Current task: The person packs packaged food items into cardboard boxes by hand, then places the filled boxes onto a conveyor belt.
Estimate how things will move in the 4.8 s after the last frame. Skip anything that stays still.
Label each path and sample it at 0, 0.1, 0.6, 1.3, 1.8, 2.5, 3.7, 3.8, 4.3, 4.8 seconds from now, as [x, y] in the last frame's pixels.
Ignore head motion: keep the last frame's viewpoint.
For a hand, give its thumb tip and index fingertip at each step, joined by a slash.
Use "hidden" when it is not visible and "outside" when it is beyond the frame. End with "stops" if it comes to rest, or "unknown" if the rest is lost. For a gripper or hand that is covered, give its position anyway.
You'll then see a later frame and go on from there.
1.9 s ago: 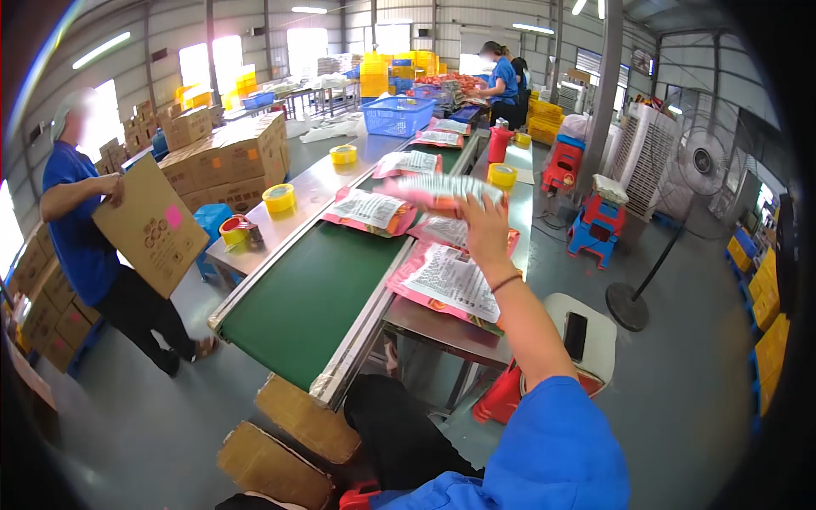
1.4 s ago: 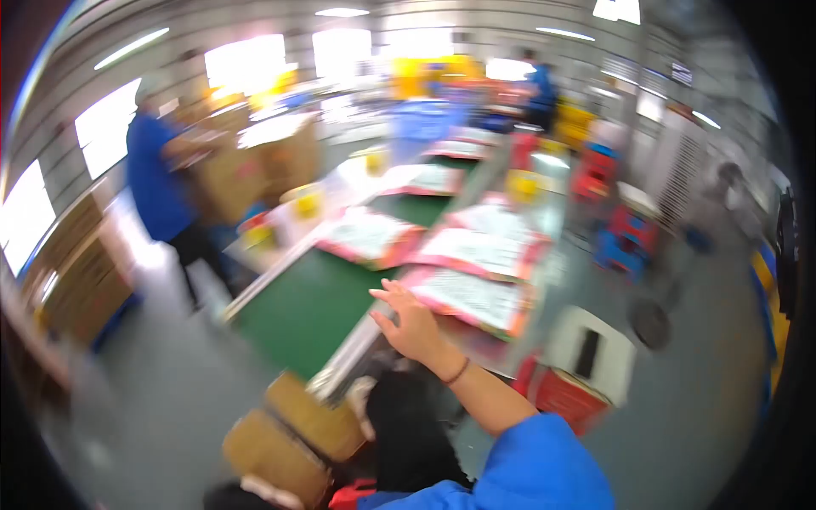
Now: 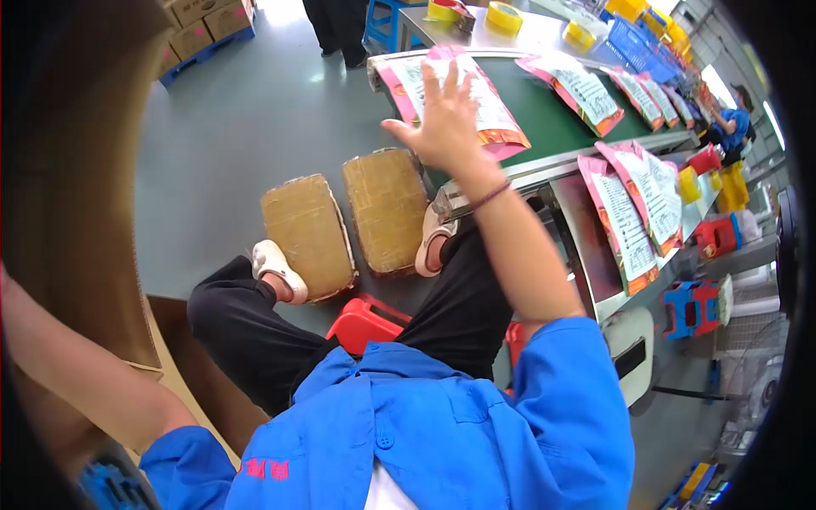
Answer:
open cardboard box: hidden hidden [227, 161] [265, 170] [315, 168] [331, 166] stops
pink noodle packet: hidden hidden [529, 94] [554, 115] [528, 87] [462, 91] [343, 256] [344, 263] [369, 267] [369, 267]
pink noodle packet: [576, 92] [576, 92] [576, 92] [576, 92] [576, 92] [517, 80] [334, 199] [343, 216] [378, 242] [378, 242]
pink noodle packet: [634, 97] [634, 97] [634, 97] [634, 97] [634, 97] [634, 97] [634, 97] [634, 97] [634, 97] [465, 96]
pink noodle packet: [657, 98] [657, 98] [657, 98] [657, 98] [657, 98] [657, 98] [657, 98] [657, 98] [657, 98] [525, 73]

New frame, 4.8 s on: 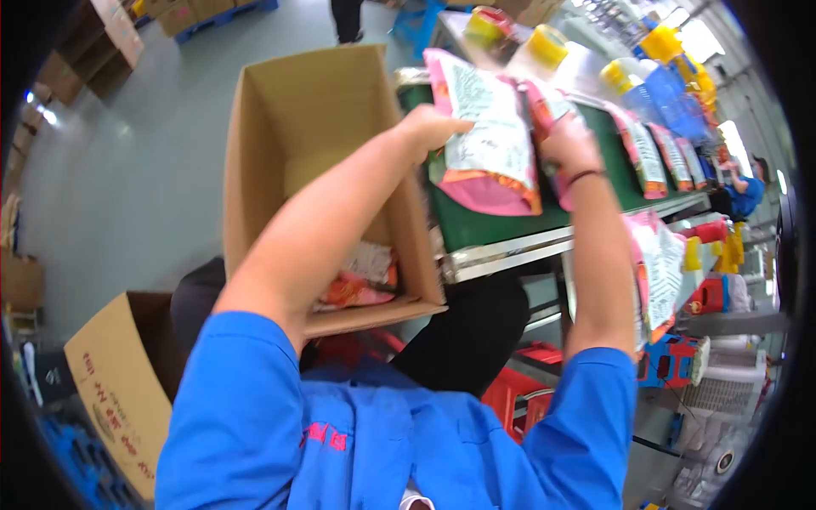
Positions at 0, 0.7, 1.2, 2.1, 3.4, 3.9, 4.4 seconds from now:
pink noodle packet: [655, 274] [655, 274] [655, 274] [666, 252] [332, 139] [351, 153] [351, 153]
pink noodle packet: [482, 134] [331, 223] [327, 262] hidden [335, 233] stops
pink noodle packet: [552, 127] [307, 165] [339, 199] hidden [349, 195] stops
pink noodle packet: [637, 153] [637, 153] [637, 153] [521, 131] [340, 186] [336, 176] [336, 176]
pink noodle packet: [671, 157] [671, 157] [671, 157] [671, 157] [671, 157] [508, 147] [304, 78]
pink noodle packet: hidden hidden [670, 137] [670, 137] [670, 137] [670, 137] [621, 136]
left hand: [474, 127]/[463, 127] [325, 231]/[325, 220] [350, 223]/[353, 213] [524, 127]/[518, 126] [358, 158]/[353, 147] [537, 122]/[515, 129] [311, 48]/[319, 37]
right hand: [556, 136]/[573, 122] [323, 156]/[322, 149] [316, 178]/[313, 171] [679, 270]/[680, 250] [332, 95]/[332, 94] [570, 198]/[597, 160] [613, 140]/[621, 109]

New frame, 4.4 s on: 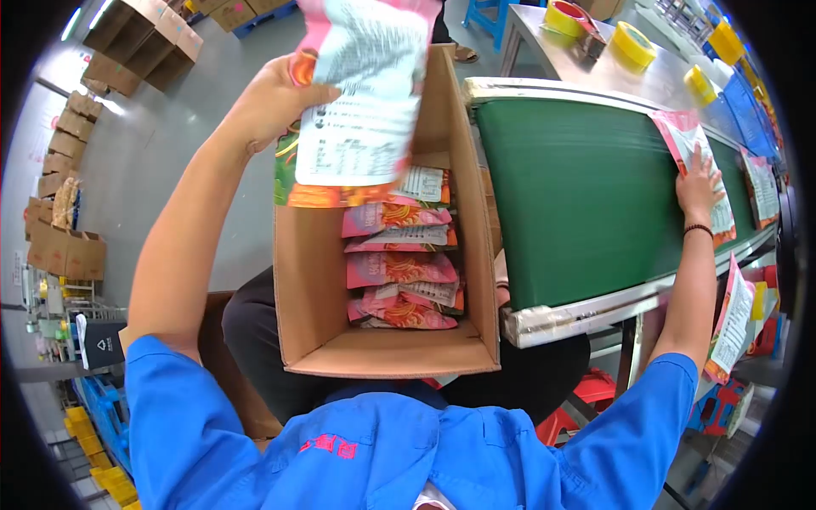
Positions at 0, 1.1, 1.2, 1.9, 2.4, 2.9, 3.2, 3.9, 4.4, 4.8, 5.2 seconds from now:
pink noodle packet: [682, 357] [682, 357] [682, 357] [703, 331] [609, 208] [353, 171] [391, 289] [423, 308] [456, 327] stops
pink noodle packet: [357, 102] [367, 197] [388, 171] hidden hidden hidden [371, 154] hidden hidden hidden hidden
pink noodle packet: [695, 172] [368, 130] [368, 116] [402, 129] stops
pink noodle packet: [760, 189] [760, 189] [760, 189] [760, 189] [760, 189] [680, 137] [643, 77] [377, 258] [413, 257] [464, 286] [464, 286]
pink noodle packet: hidden hidden hidden [738, 157] [738, 157] [738, 157] [738, 157] [738, 157] [716, 131] [684, 136] [680, 136]
left hand: [346, 95]/[355, 78] [388, 170]/[385, 158] [388, 164]/[385, 152] [563, 172]/[561, 143] [564, 312]/[567, 212] [329, 203]/[339, 168] [386, 298]/[391, 280] [364, 316]/[366, 308] [378, 272]/[388, 247] [500, 138]/[494, 133] [679, 136]/[656, 150]
right hand: [687, 177]/[696, 141] [356, 154]/[357, 142] [344, 167]/[348, 164] [697, 355]/[724, 339] [725, 287]/[704, 228] [682, 134]/[695, 103] [656, 74]/[645, 55] [389, 275]/[386, 252] [703, 103]/[726, 98] [705, 152]/[711, 147] [704, 173]/[709, 145]

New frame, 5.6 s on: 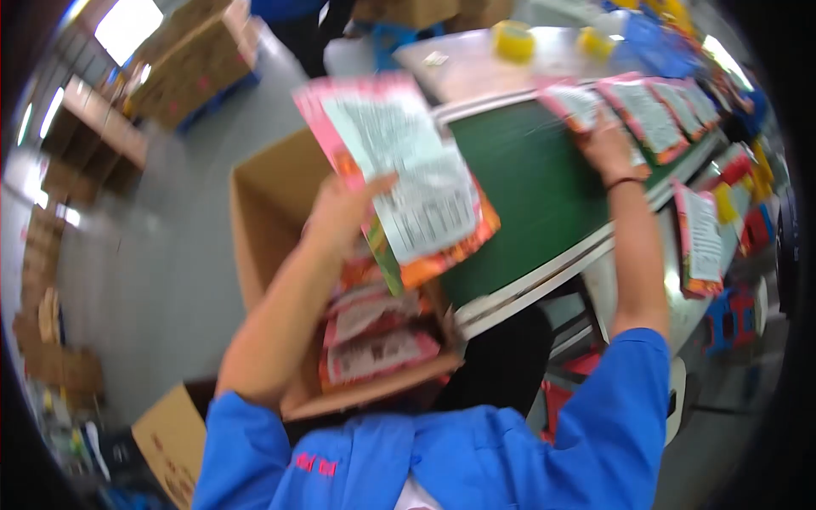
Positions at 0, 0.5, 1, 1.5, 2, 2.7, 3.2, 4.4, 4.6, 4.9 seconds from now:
pink noodle packet: [402, 178] [351, 300] [336, 316] [362, 315] stops
pink noodle packet: [593, 125] [293, 174] [340, 283] [363, 280] stops
pink noodle packet: [644, 117] [644, 117] [644, 117] [568, 132] [519, 144] [342, 124] [342, 260] stops
pink noodle packet: [676, 107] [676, 107] [676, 107] [676, 107] [676, 107] [600, 121] [398, 65] [352, 234] stops
pink noodle packet: [698, 102] [698, 102] [698, 102] [698, 102] [698, 102] [698, 102] hidden [578, 126] [560, 131] [543, 141]
left hand: [392, 177]/[387, 168] [355, 315]/[358, 313] [363, 324]/[362, 308] [384, 258]/[391, 256] [477, 175]/[477, 179] [342, 134]/[326, 114] [338, 266]/[342, 260] [374, 185]/[376, 179] [487, 149]/[467, 147] [548, 141]/[533, 142]
right hand: [589, 134]/[602, 107] [331, 169]/[314, 159] [358, 292]/[353, 267] [559, 112]/[584, 77] [561, 190]/[593, 146] [597, 135]/[599, 95] [355, 89]/[358, 75] [595, 142]/[627, 121] [577, 178]/[610, 142] [585, 190]/[596, 142]

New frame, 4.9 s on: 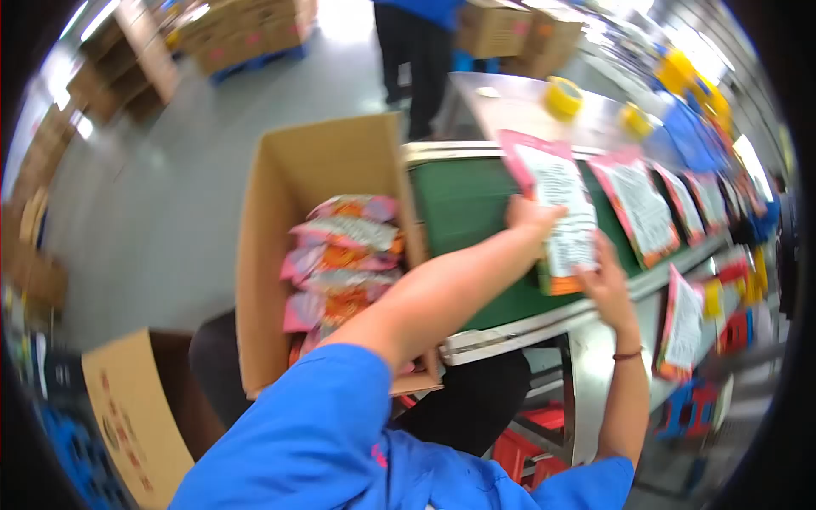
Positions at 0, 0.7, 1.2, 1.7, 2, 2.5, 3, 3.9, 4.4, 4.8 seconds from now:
pink noodle packet: [555, 210] [313, 189] [315, 219] [314, 229] [330, 224] hidden hidden hidden hidden hidden
pink noodle packet: [637, 207] [623, 153] [311, 174] [350, 176] [372, 200] stops
pink noodle packet: [680, 201] [680, 201] [680, 201] [680, 201] [680, 201] [585, 214] [539, 226] [438, 222] [370, 338] [350, 364]
pink noodle packet: [708, 200] [708, 200] [708, 200] [708, 200] [708, 200] [708, 200] [708, 200] [620, 212] [361, 172] [368, 315]
left hand: [562, 216]/[548, 212] [315, 189]/[328, 170] [340, 218]/[345, 208] [333, 237]/[334, 219] [328, 252]/[327, 222] [427, 266]/[424, 237] [458, 265]/[449, 240] [431, 203]/[419, 185] [379, 366]/[386, 357] [352, 395]/[358, 381]
right hand: [579, 267]/[600, 230] [625, 164]/[625, 148] [333, 172]/[331, 170] [308, 197]/[301, 188] [533, 190]/[551, 159] [576, 257]/[621, 239] [545, 293]/[585, 274] [625, 225]/[630, 194] [454, 265]/[440, 250] [386, 347]/[375, 335]

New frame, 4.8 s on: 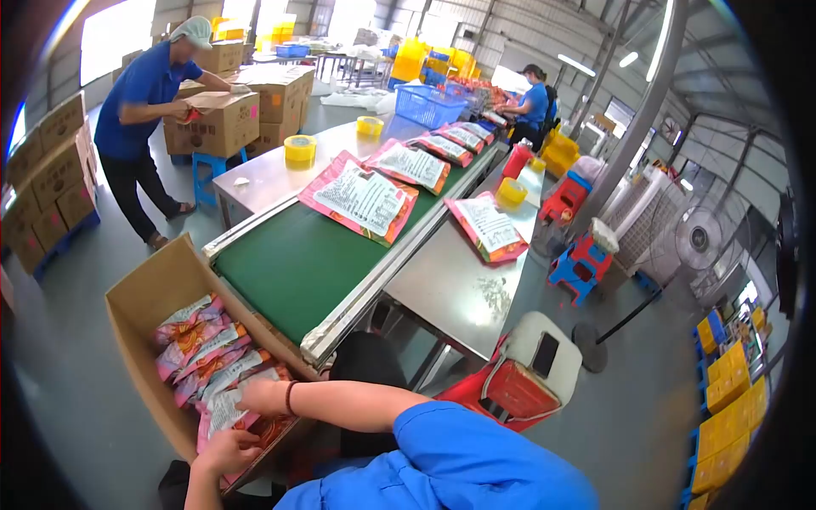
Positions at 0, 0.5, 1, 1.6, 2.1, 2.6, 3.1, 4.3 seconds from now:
pink noodle packet: [255, 446] [264, 433] stops
pink noodle packet: [240, 405] [248, 401] [258, 404] stops
pink noodle packet: [361, 198] [361, 198] [319, 231] [266, 268] [179, 344] [215, 391] [226, 392] hidden
pink noodle packet: [408, 164] [408, 164] [408, 164] [358, 188] [320, 219] [205, 347] [228, 359] hidden
pink noodle packet: [441, 148] [441, 148] [441, 148] [441, 148] [441, 148] [441, 148] [441, 148] [273, 275]
pink noodle packet: [460, 136] [460, 136] [460, 136] [460, 136] [460, 136] [460, 136] [460, 136] [354, 186]
left hand: [259, 455]/[257, 444] [256, 436]/[241, 411] [264, 310]/[239, 301] [251, 283]/[258, 285] [165, 324]/[158, 308] [228, 425]/[231, 402] [240, 419]/[231, 409] [245, 272]/[256, 276]
right hand: [259, 411]/[246, 409] [268, 416]/[245, 399] [330, 278]/[343, 222] [339, 226]/[347, 187] [325, 218]/[326, 209] [217, 363]/[195, 342] [251, 379]/[226, 356] [348, 215]/[367, 176]

